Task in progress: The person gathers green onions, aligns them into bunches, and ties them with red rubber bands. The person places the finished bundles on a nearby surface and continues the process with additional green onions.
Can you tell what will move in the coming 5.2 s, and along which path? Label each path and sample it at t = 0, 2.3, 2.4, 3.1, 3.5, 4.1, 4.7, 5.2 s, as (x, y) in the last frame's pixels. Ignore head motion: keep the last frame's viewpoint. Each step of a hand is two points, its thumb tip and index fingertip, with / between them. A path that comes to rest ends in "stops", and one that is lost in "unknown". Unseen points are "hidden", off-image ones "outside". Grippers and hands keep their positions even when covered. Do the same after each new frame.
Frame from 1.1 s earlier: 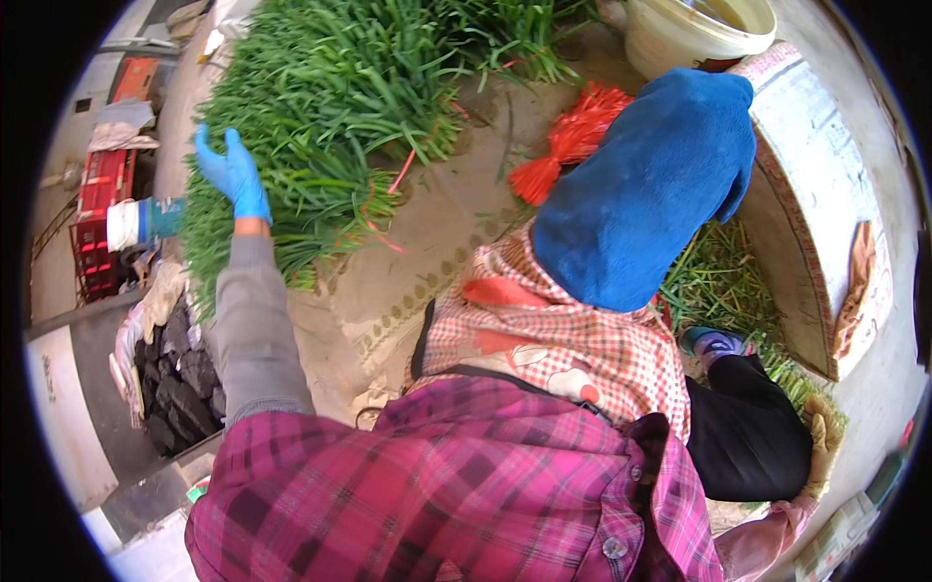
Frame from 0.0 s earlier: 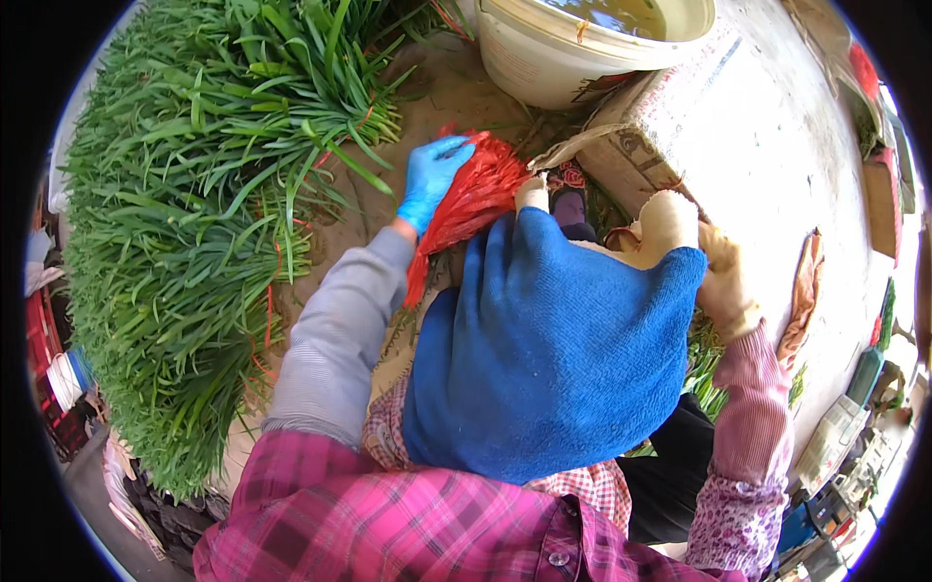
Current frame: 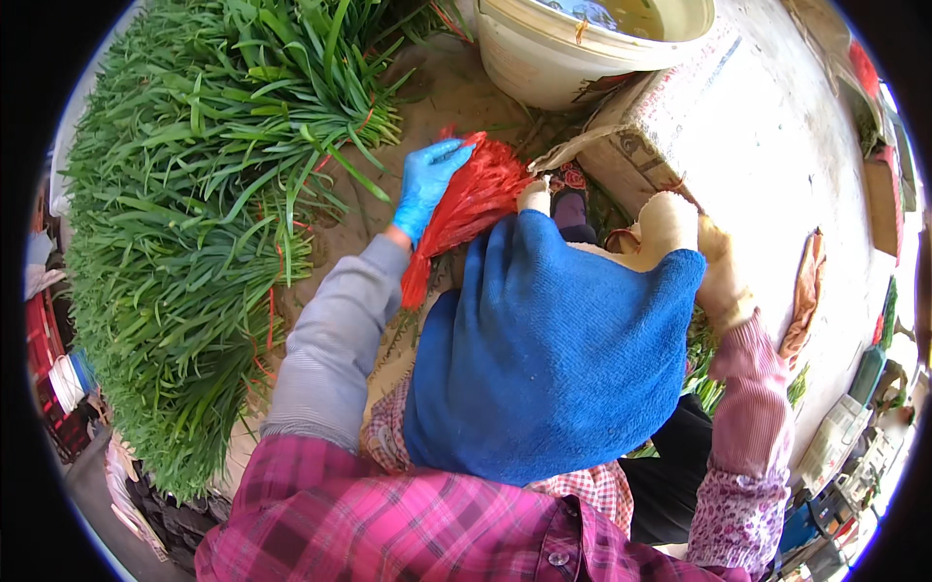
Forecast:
bunch of green onions: hidden (699, 422) (699, 422) (699, 422) (685, 388) (702, 404) (684, 403) (770, 493)
left hand: (470, 153)/(470, 143) (772, 213)/(776, 195) (773, 214)/(777, 195) (790, 250)/(803, 245) (711, 353)/(712, 351) (691, 347)/(689, 339) (706, 369)/(700, 360) (741, 419)/(774, 376)
right hand: (665, 246)/(658, 230) (746, 437)/(763, 414) (765, 408)/(783, 384) (770, 371)/(773, 363) (677, 387)/(692, 388) (701, 396)/(710, 395) (679, 363)/(683, 359) (770, 444)/(782, 432)

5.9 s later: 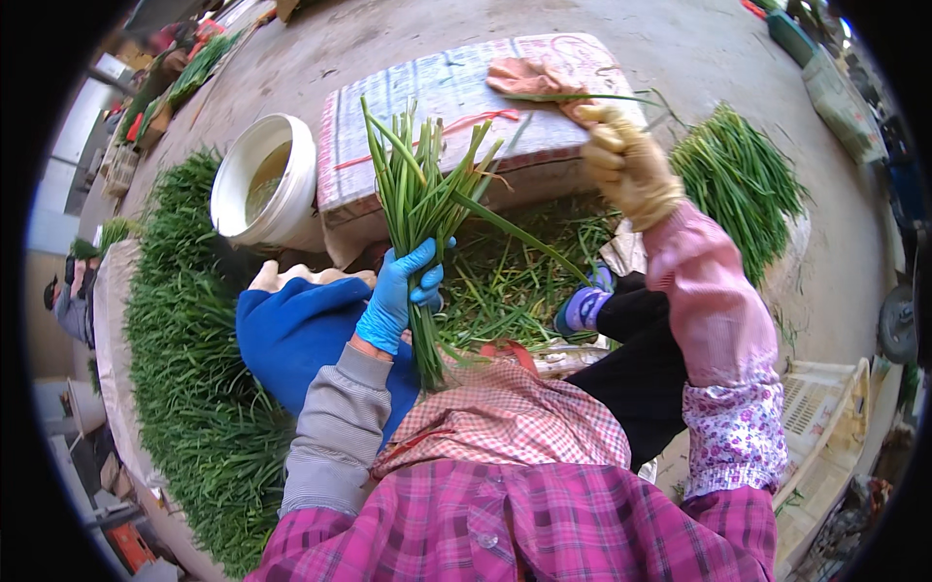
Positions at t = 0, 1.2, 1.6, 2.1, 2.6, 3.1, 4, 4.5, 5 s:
bunch of green onions: (417, 233) (416, 242) (457, 241) (433, 233) (437, 236) (399, 240) (419, 241) (439, 240) (421, 243)
left hand: (432, 240)/(448, 243) (442, 254)/(440, 255) (464, 260)/(458, 254) (447, 247)/(456, 241) (461, 250)/(464, 237) (421, 232)/(432, 218) (434, 242)/(452, 245) (447, 246)/(468, 231) (426, 235)/(445, 229)
right hand: (611, 106)/(599, 118) (586, 160)/(547, 147) (537, 142)/(520, 157) (512, 175)/(497, 176) (549, 123)/(538, 132) (616, 104)/(594, 110) (536, 156)/(528, 143) (538, 134)/(535, 148) (496, 303)/(486, 291)

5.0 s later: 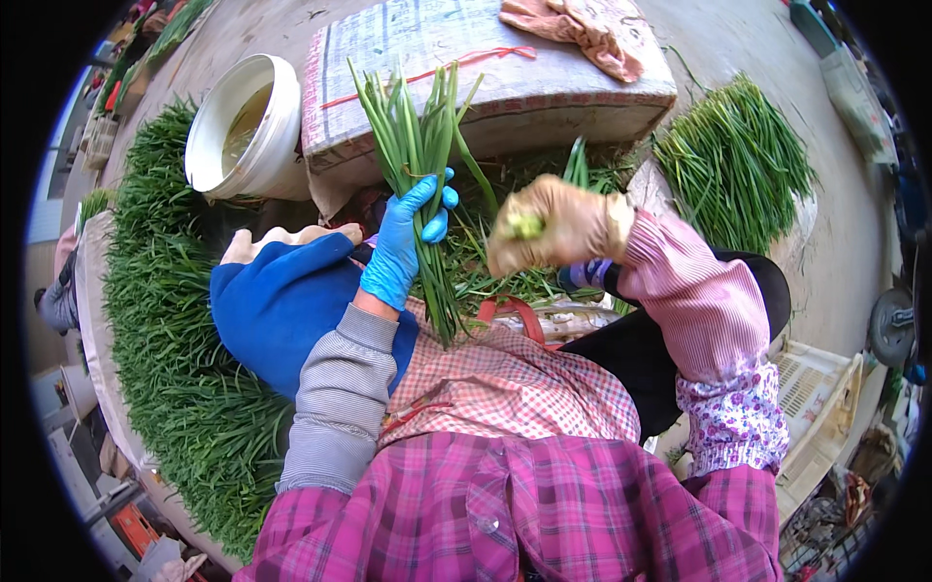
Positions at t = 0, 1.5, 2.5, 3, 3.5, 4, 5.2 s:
bunch of green onions: (422, 189) (409, 188) (517, 210) (528, 194) (523, 189) (533, 189) (577, 205)
left hand: (427, 180)/(448, 174) (432, 176)/(447, 159) (480, 208)/(514, 204) (441, 192)/(462, 192) (467, 203)/(478, 190) (424, 186)/(431, 161) (400, 174)/(415, 168)
right hand: (511, 262)/(499, 247) (588, 77)/(574, 84) (534, 98)/(532, 114) (627, 71)/(607, 78) (539, 109)/(524, 110) (577, 101)/(562, 98) (557, 126)/(543, 128)

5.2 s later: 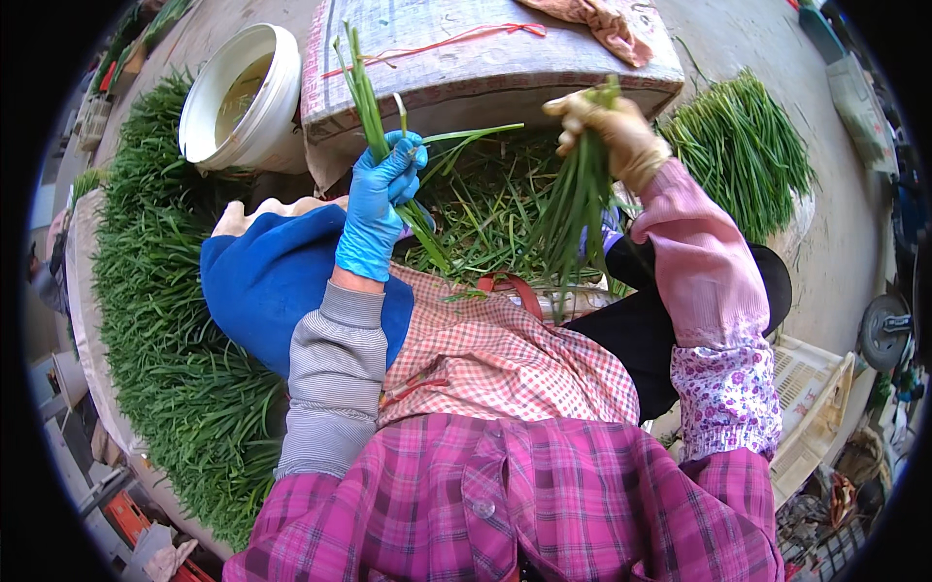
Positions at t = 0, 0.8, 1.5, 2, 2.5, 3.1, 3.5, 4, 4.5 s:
bunch of green onions: (580, 182) (573, 172) (544, 173) (591, 142) (533, 182) (502, 179) (466, 175) (450, 175) (471, 180)
left hand: (400, 144)/(415, 138) (474, 179)/(474, 176) (466, 162)/(484, 165) (441, 145)/(409, 101) (557, 209)/(565, 191) (521, 204)/(527, 189) (495, 185)/(503, 172) (431, 143)/(471, 144) (505, 192)/(511, 166)
right hand: (563, 101)/(548, 104) (515, 112)/(503, 96) (543, 73)/(527, 79) (564, 82)/(553, 75) (557, 66)/(556, 62) (525, 94)/(518, 43) (597, 75)/(572, 40) (486, 167)/(466, 148) (590, 74)/(554, 40)

